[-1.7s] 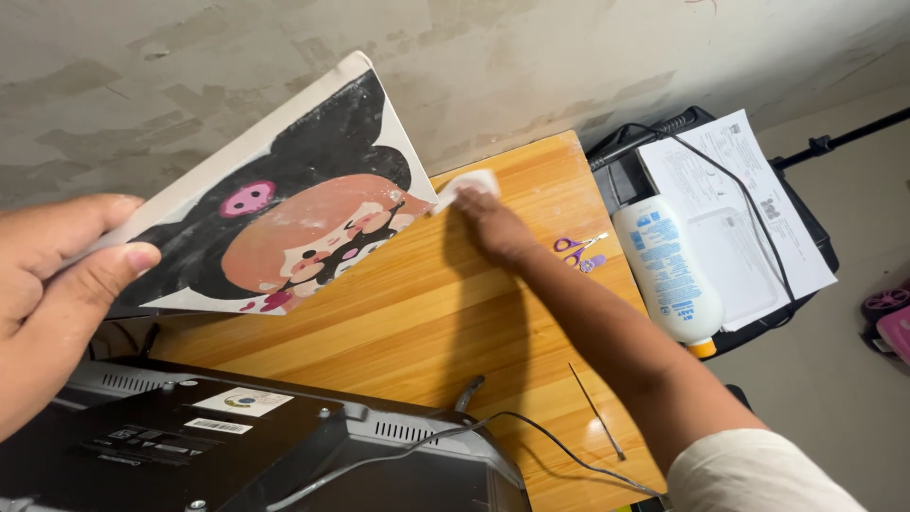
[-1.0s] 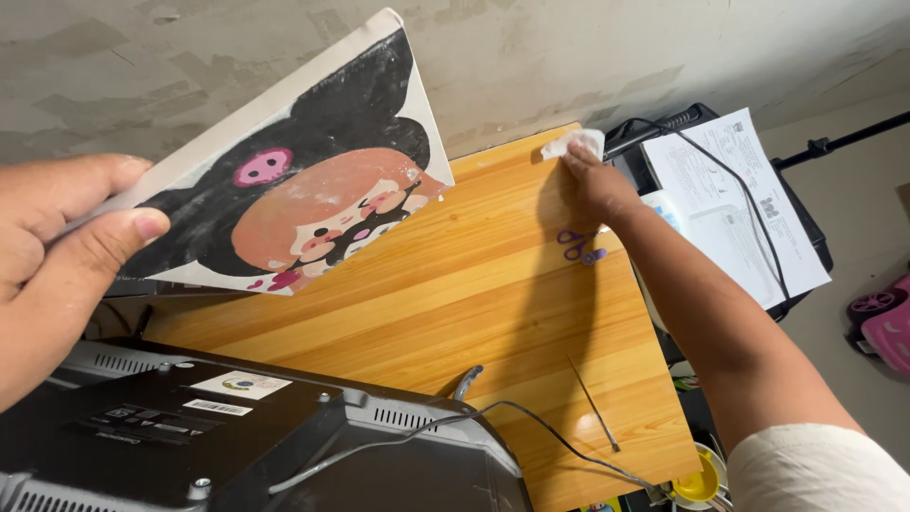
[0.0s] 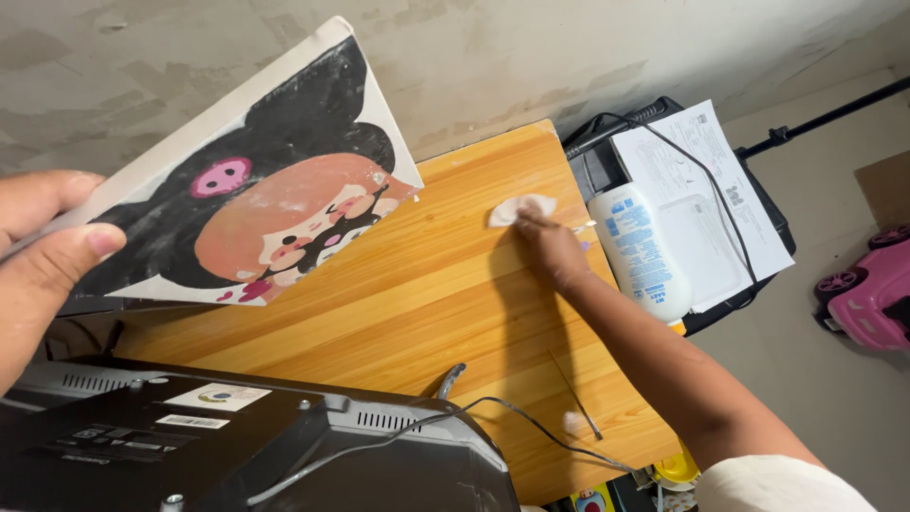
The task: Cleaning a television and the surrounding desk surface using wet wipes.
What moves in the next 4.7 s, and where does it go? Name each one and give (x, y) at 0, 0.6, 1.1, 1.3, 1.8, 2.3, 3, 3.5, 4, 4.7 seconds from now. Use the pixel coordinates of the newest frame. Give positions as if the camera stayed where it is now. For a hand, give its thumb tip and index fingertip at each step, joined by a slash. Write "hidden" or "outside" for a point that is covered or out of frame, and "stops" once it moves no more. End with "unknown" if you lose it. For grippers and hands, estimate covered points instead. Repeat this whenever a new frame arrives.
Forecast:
cartoon canvas painting: (263, 192) (271, 184) (265, 181) (265, 184) (266, 183) (241, 192) (239, 173) (258, 174) (259, 171) (238, 172)
crumpled white wet wipe: (519, 209) (556, 181) (494, 203) (521, 189) (544, 210) (495, 141) (370, 217) (325, 273) (328, 270) (283, 284)
left hand: (120, 226)/(146, 216) (127, 220)/(165, 217) (120, 224)/(144, 205) (122, 225)/(145, 208) (110, 226)/(141, 211) (74, 231)/(107, 211) (74, 207)/(87, 196) (104, 218)/(111, 203) (99, 217)/(98, 204) (79, 214)/(72, 221)
right hand: (524, 240)/(512, 220) (578, 181)/(569, 172) (513, 213)/(508, 204) (535, 194)/(530, 185) (556, 211)/(558, 204) (523, 144)/(523, 140) (406, 213)/(403, 214) (351, 237)/(352, 229) (355, 209)/(351, 189) (454, 208)/(448, 183)

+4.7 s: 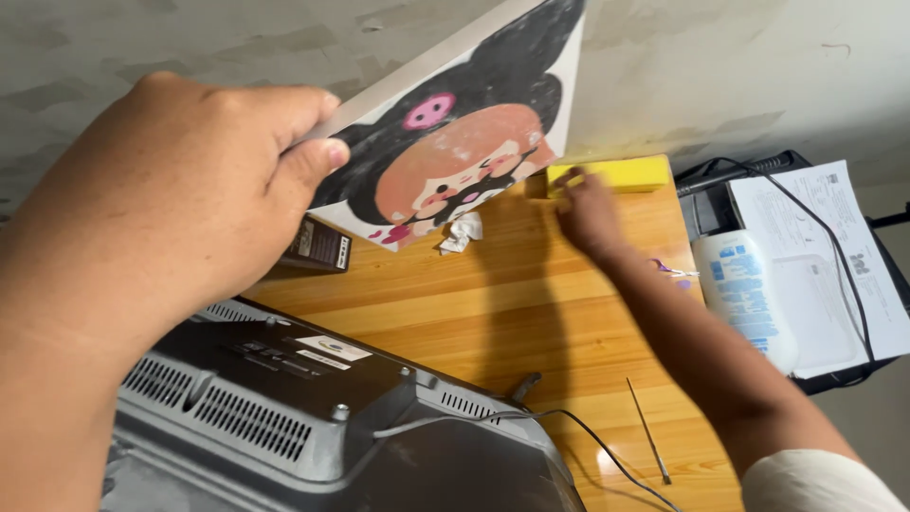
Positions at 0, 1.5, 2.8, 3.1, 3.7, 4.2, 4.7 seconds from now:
cartoon canvas painting: (448, 131) (389, 105) (430, 113) (487, 160) (622, 118) (649, 116) (652, 115)
crumpled white wet wipe: (461, 233) hidden (509, 229) (580, 253) (621, 270) stops
left hand: (336, 146)/(319, 154) (237, 117)/(223, 127) (278, 125)/(266, 129) (397, 150)/(387, 149) (582, 100)/(574, 96) (609, 96)/(611, 97) (605, 107)/(613, 95)
right hand: (554, 212)/(553, 187) (411, 245)/(400, 230) (519, 260)/(524, 219) (567, 290)/(582, 249) (579, 294)/(589, 264) (639, 189)/(681, 162) (663, 172)/(668, 160)

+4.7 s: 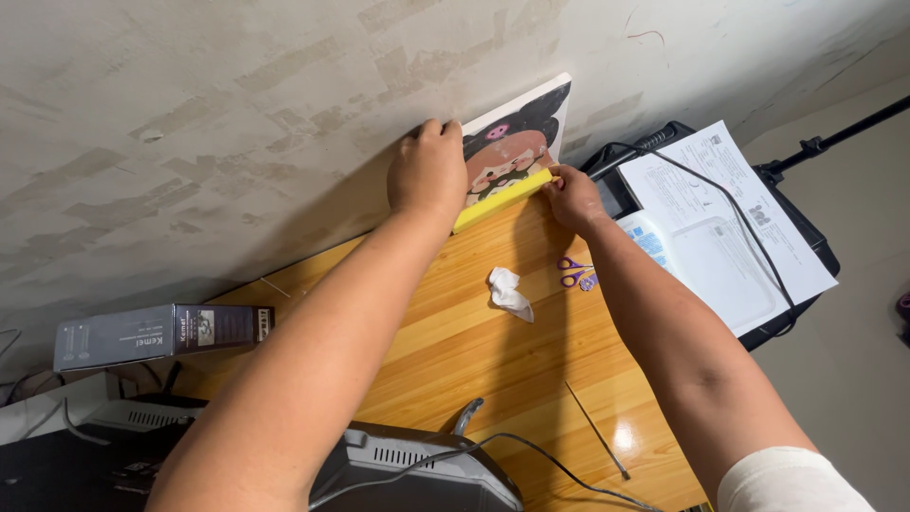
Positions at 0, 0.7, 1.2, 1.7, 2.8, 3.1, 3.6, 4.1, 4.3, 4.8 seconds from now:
crumpled white wet wipe: (509, 293) (509, 293) (499, 300) (490, 360) (379, 358) (329, 348) (387, 315) (314, 298) (297, 281) hidden
left hand: (448, 151)/(455, 137) (458, 158)/(482, 114) unknown
right hand: (544, 185)/(548, 173) (554, 191)/(577, 155) (513, 308)/(508, 284) (504, 353)/(506, 352) (429, 339)/(438, 337) (410, 329)/(417, 322) (422, 308)/(433, 308) (352, 293)/(353, 284) (334, 274)/(335, 266) (317, 282)/(313, 276)

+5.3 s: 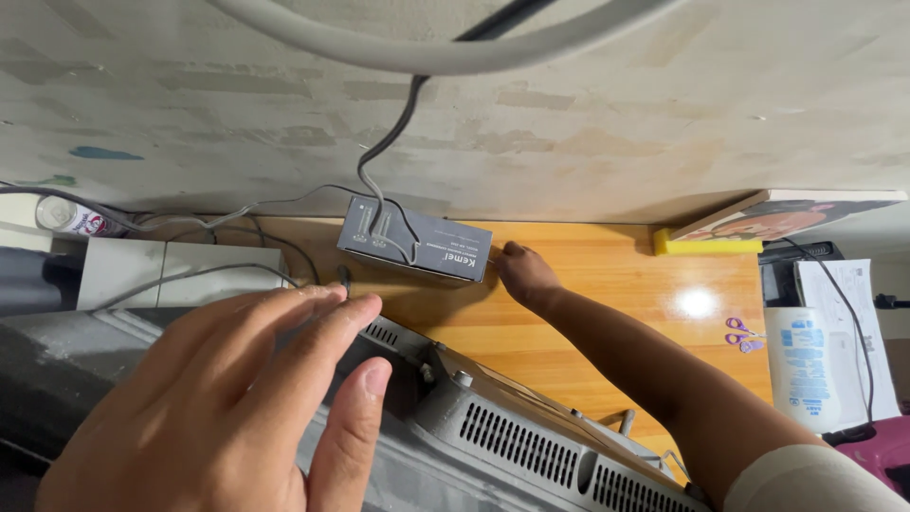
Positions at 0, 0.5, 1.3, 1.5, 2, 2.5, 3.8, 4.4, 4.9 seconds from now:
crumpled white wet wipe: hidden hidden hidden hidden hidden (545, 288) (534, 296) (577, 267) (617, 331)
white cotton swab: hidden (507, 274) (500, 294) (509, 314) (506, 304) (538, 271) (519, 263) (570, 250) (640, 493)
left hand: (368, 373)/(356, 311) (367, 356)/(344, 306) (376, 355)/(348, 301) (373, 357)/(345, 300) (371, 360)/(348, 301) (380, 365)/(350, 307) (381, 359)/(347, 305) (372, 369)/(344, 317) (365, 400)/(351, 363)
right hand: (501, 267)/(497, 263) (521, 281)/(524, 274) (521, 296)/(511, 288) (524, 320)/(512, 314) (519, 319)/(506, 298) (537, 260)/(535, 259) (522, 270)/(530, 272) (566, 226)/(559, 232) (597, 249)/(580, 258)

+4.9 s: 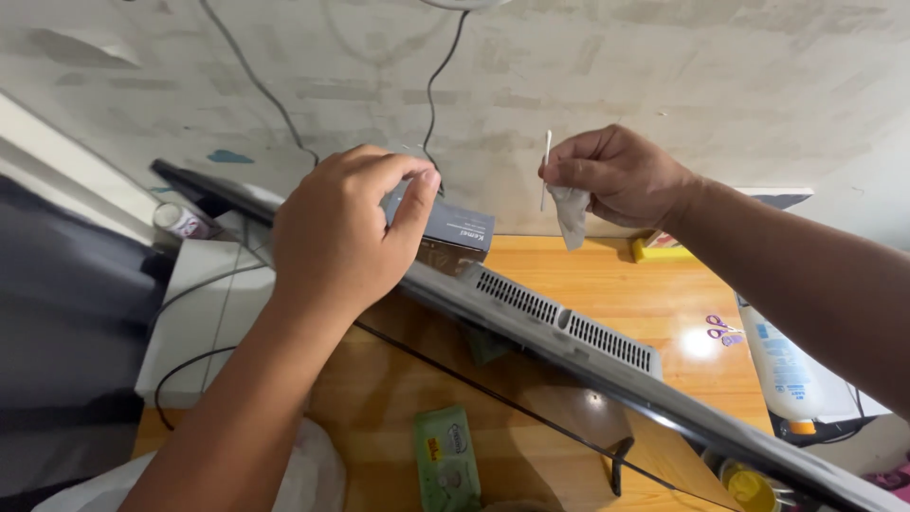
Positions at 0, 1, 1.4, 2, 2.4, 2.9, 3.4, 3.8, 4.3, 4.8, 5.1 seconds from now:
crumpled white wet wipe: (570, 213) (296, 389) (241, 462) outside outside stops
white cotton swab: (545, 171) (183, 386) hidden hidden hidden hidden hidden hidden hidden hidden hidden
left hand: (431, 174)/(421, 175) outside outside outside outside (443, 510)/(418, 471) (438, 495)/(415, 466) (438, 495)/(412, 469) (439, 497)/(412, 470) (441, 498)/(412, 471) (453, 502)/(423, 467)
right hand: (554, 169)/(546, 180) (187, 387)/(194, 391) outside/(190, 509) outside (372, 434)/(366, 413) (471, 484)/(451, 441) (463, 495)/(437, 444) (447, 478)/(438, 448) (445, 453)/(436, 425) (450, 459)/(416, 431) (449, 457)/(425, 433)

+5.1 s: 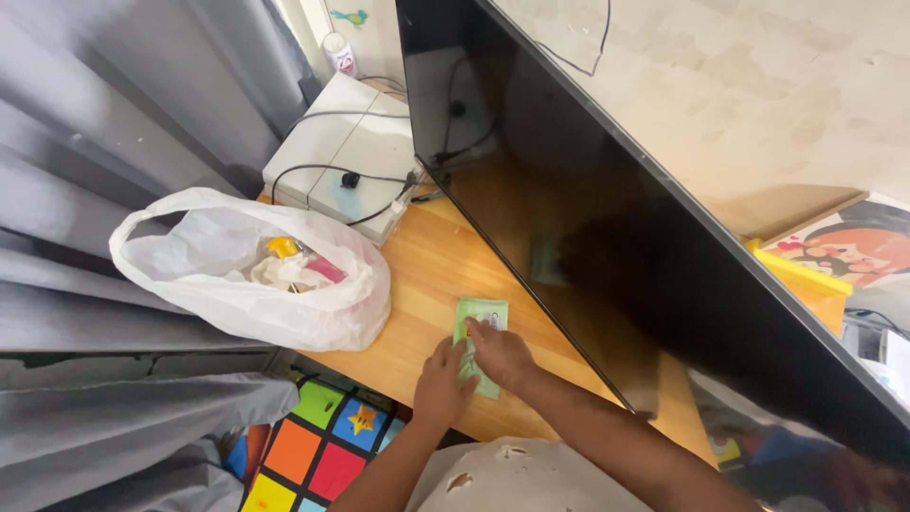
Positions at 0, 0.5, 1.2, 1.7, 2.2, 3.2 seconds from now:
white wet wipe: hidden hidden (497, 369) (428, 282) (454, 227) (416, 247)
left hand: (475, 381)/(462, 341) (473, 381)/(453, 338) (504, 412)/(508, 355) (445, 310)/(442, 303) (474, 261)/(477, 236) (444, 292)/(433, 260)
right hand: (483, 349)/(470, 321) (476, 364)/(480, 342) (551, 352)/(560, 324) (527, 352)/(526, 335) (561, 377)/(560, 374) (589, 429)/(587, 422)

